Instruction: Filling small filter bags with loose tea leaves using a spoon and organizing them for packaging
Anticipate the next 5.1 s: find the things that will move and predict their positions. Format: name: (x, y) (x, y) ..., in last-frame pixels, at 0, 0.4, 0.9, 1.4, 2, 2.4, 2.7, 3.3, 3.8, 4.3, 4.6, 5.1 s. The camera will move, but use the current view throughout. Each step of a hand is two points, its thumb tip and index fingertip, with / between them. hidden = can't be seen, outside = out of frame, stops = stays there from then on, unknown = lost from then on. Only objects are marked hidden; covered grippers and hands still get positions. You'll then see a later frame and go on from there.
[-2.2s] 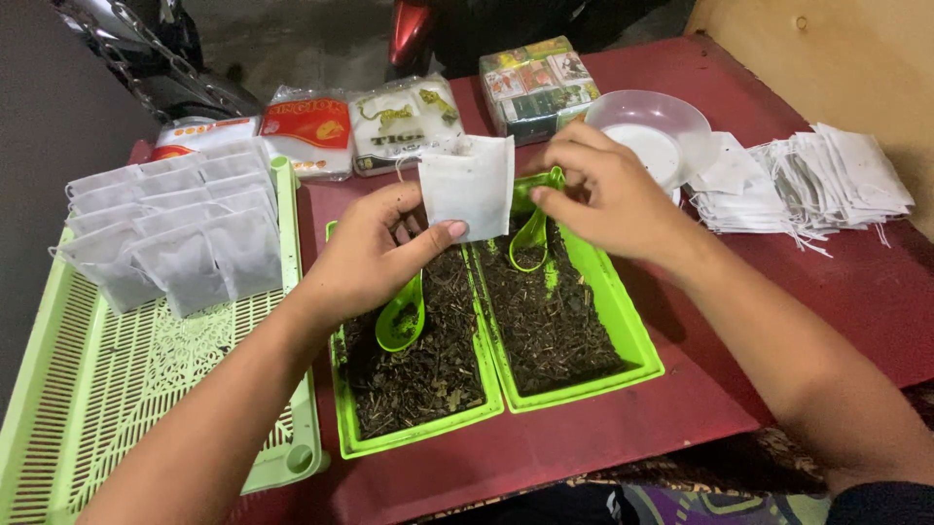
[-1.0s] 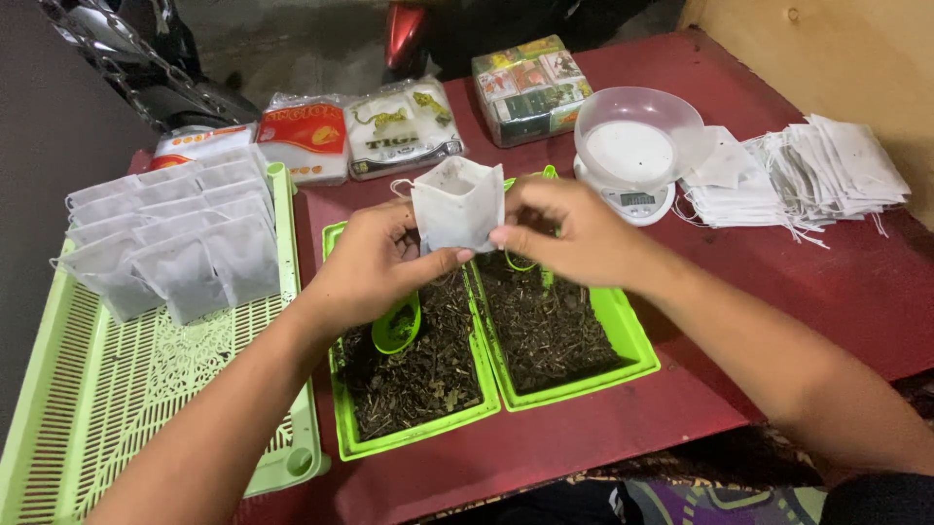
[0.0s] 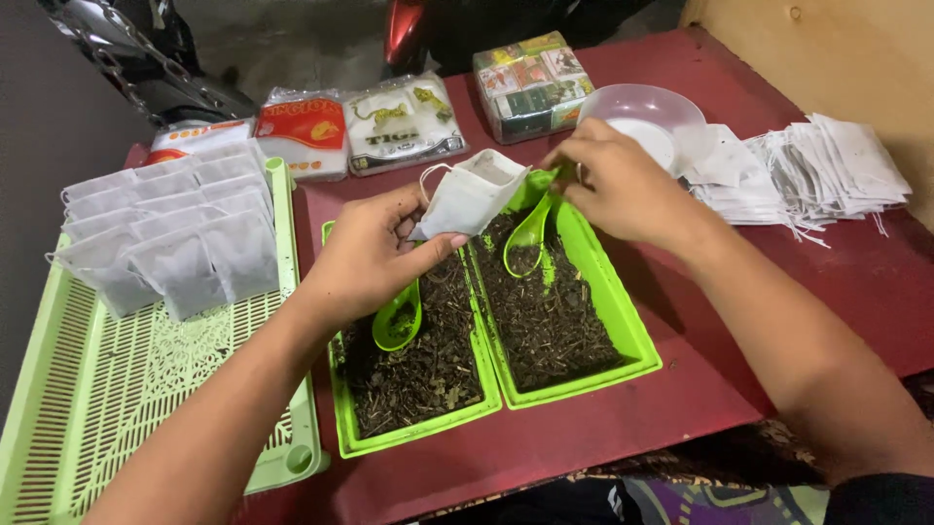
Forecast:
white drawstring filter bag: (470, 197) (470, 193) (467, 184) (468, 185) (470, 185) (460, 175) (467, 186) (460, 182) stops
green plastic spoon: (533, 229) (540, 192) (516, 230) (528, 252) (552, 193) (576, 70) (536, 70) (500, 56) (500, 49) (496, 54) stops
left hand: (456, 242)/(439, 229) (453, 239)/(431, 233) (455, 231)/(429, 234) (452, 215)/(431, 230) (447, 220)/(430, 234) (435, 215)/(433, 213) (447, 227)/(425, 230) (454, 230)/(441, 219) (452, 234)/(436, 222) (451, 233)/(449, 206) stops
right hand: (562, 189)/(551, 172) (566, 179)/(562, 168) (557, 211)/(553, 208) (555, 222)/(547, 223) (604, 132)/(599, 136) outside outside/(643, 19) outside/(587, 16) outside/(582, 24) outside/(575, 28) stops

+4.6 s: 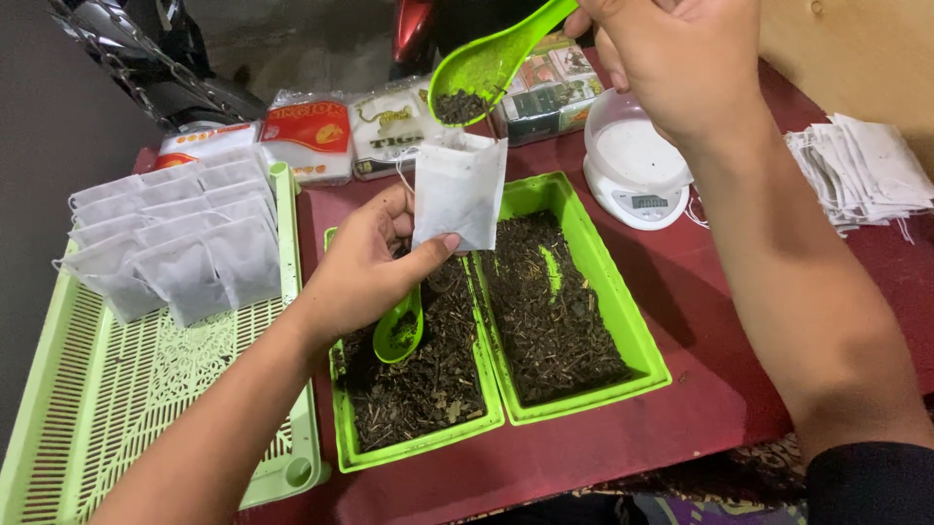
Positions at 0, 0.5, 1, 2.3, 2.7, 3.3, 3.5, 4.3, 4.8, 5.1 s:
white drawstring filter bag: (460, 191) (459, 191) (458, 192) (450, 183) (439, 175) (462, 196) (466, 198) (485, 235) (484, 255) (490, 251)
green plastic spoon: (498, 58) (497, 62) (491, 64) (528, 69) (531, 150) (536, 238) (533, 236) (515, 270) stops
left hand: (457, 241)/(456, 205) (455, 241)/(453, 210) (455, 241)/(449, 217) (446, 229)/(442, 202) (436, 222)/(429, 198) (458, 234)/(452, 206) (452, 238)/(445, 215) (492, 279)/(486, 250) (479, 283)/(476, 268) (490, 293)/(474, 275)
right hand: outside/(580, 28) outside/(582, 33) outside/(576, 28) outside/(605, 22) unknown

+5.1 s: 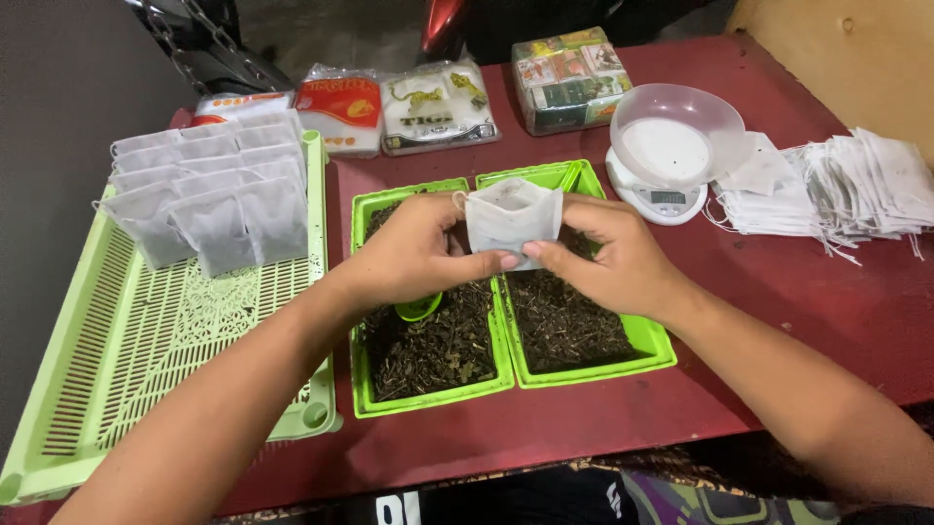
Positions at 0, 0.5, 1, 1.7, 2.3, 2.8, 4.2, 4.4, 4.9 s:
white drawstring filter bag: (514, 222) (518, 211) (503, 186) (506, 184) (505, 177) (515, 165) (528, 186) stops
left hand: (510, 261)/(495, 245) (506, 255)/(497, 237) (511, 238)/(492, 236) (507, 243)/(482, 242) (501, 240)/(500, 225) (494, 231)/(478, 232) (505, 246)/(481, 243) (505, 250)/(474, 250) (510, 248)/(507, 217)
right hand: (529, 244)/(517, 221) (531, 237)/(530, 225) (543, 235)/(546, 235) (544, 234)/(547, 235) (550, 229)/(546, 246) (553, 221)/(556, 239) (532, 239)/(529, 220) stops

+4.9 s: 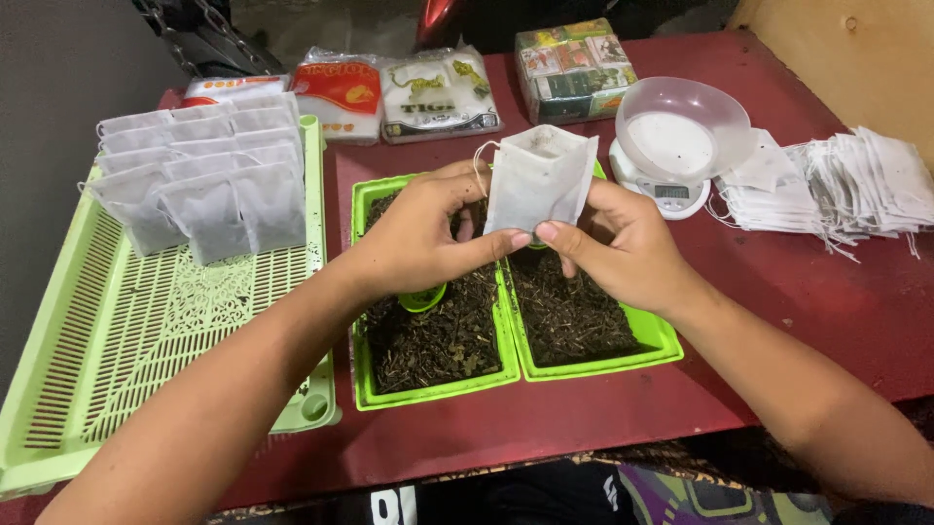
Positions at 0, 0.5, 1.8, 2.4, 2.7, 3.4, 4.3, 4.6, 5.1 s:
white drawstring filter bag: (540, 181) (543, 188) (534, 214) (536, 219) (546, 205) (528, 216) (525, 187) (536, 179) (551, 163)
left hand: (519, 239)/(516, 207) (526, 239)/(520, 214) (520, 219)/(507, 214) (516, 211)/(512, 207) (501, 184)/(501, 195) (510, 187)/(522, 196) (468, 141)/(472, 176) (454, 135)/(459, 170) (437, 124)/(443, 157)
right hand: (545, 230)/(538, 213) (541, 221)/(537, 201) (546, 212)/(535, 192) (561, 204)/(566, 217) (569, 191)/(572, 201) (529, 210)/(523, 181) (514, 162)/(517, 167) (519, 153)/(527, 154) (518, 144)/(525, 138)

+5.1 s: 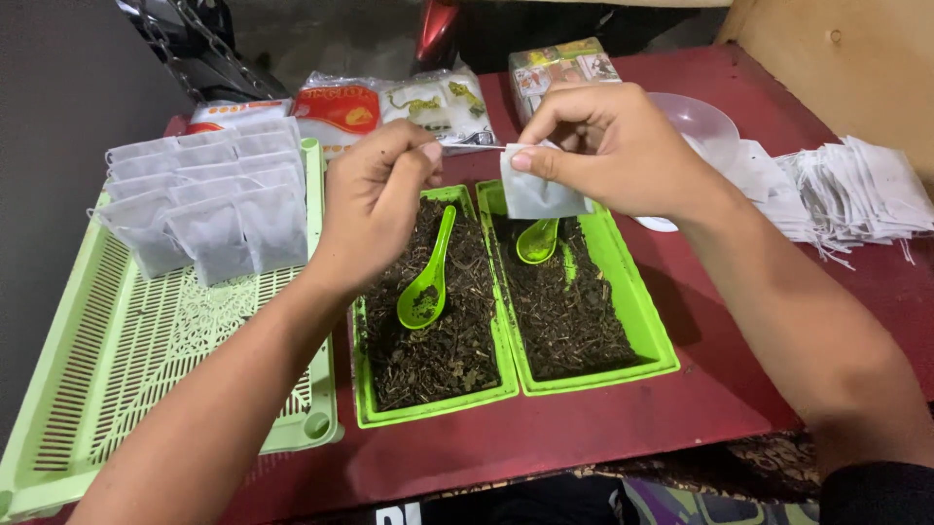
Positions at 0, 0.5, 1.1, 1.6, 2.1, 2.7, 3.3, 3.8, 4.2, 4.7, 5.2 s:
white drawstring filter bag: (543, 182) (514, 218) (474, 177) (482, 172) (485, 172) (498, 186) (495, 181) (512, 190) (516, 188) (517, 208) (517, 221)
left hand: (432, 148)/(439, 180) (493, 210)/(482, 207) (456, 160)/(442, 178) (484, 210)/(486, 185) (485, 217)/(469, 205) (498, 221)/(501, 199) (497, 232)/(494, 224) (499, 260)/(480, 252) (500, 248)/(488, 257) (510, 260)/(510, 245) (502, 256)/(512, 243)
right hand: (511, 165)/(517, 159) (484, 194)/(490, 193) (488, 216)/(478, 188) (491, 218)/(491, 198) (497, 207)/(491, 195) (531, 227)/(522, 228) (538, 224)/(535, 231) (539, 227)/(541, 234) (536, 230)/(528, 217) (525, 249)/(518, 239) (528, 252)/(520, 226)

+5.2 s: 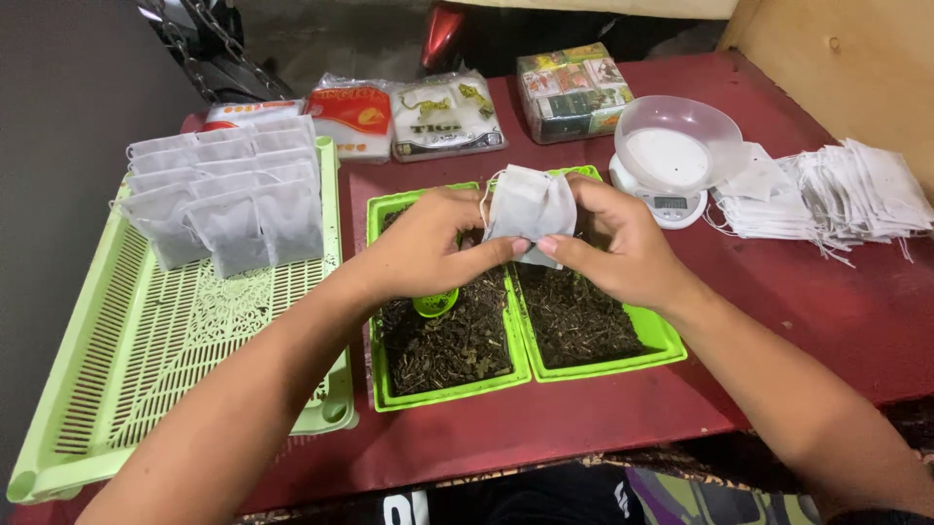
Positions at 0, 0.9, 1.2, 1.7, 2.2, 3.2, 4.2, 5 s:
white drawstring filter bag: (530, 213) (527, 223) (526, 219) (530, 207) (520, 220) (523, 233) (530, 222) (558, 222)
left hand: (516, 247)/(525, 235) (517, 231)/(515, 221) (504, 198)/(503, 197) (498, 190)/(493, 194) (502, 194)/(500, 191) (518, 218)/(507, 216) (501, 185)/(498, 188) (526, 201)/(523, 197)
right hand: (540, 244)/(533, 219) (558, 207)/(560, 212) (559, 198)/(560, 209) (578, 184)/(580, 193) (566, 190)/(563, 190) (542, 213)/(548, 210) (556, 193)/(547, 192) (601, 194)/(598, 190)

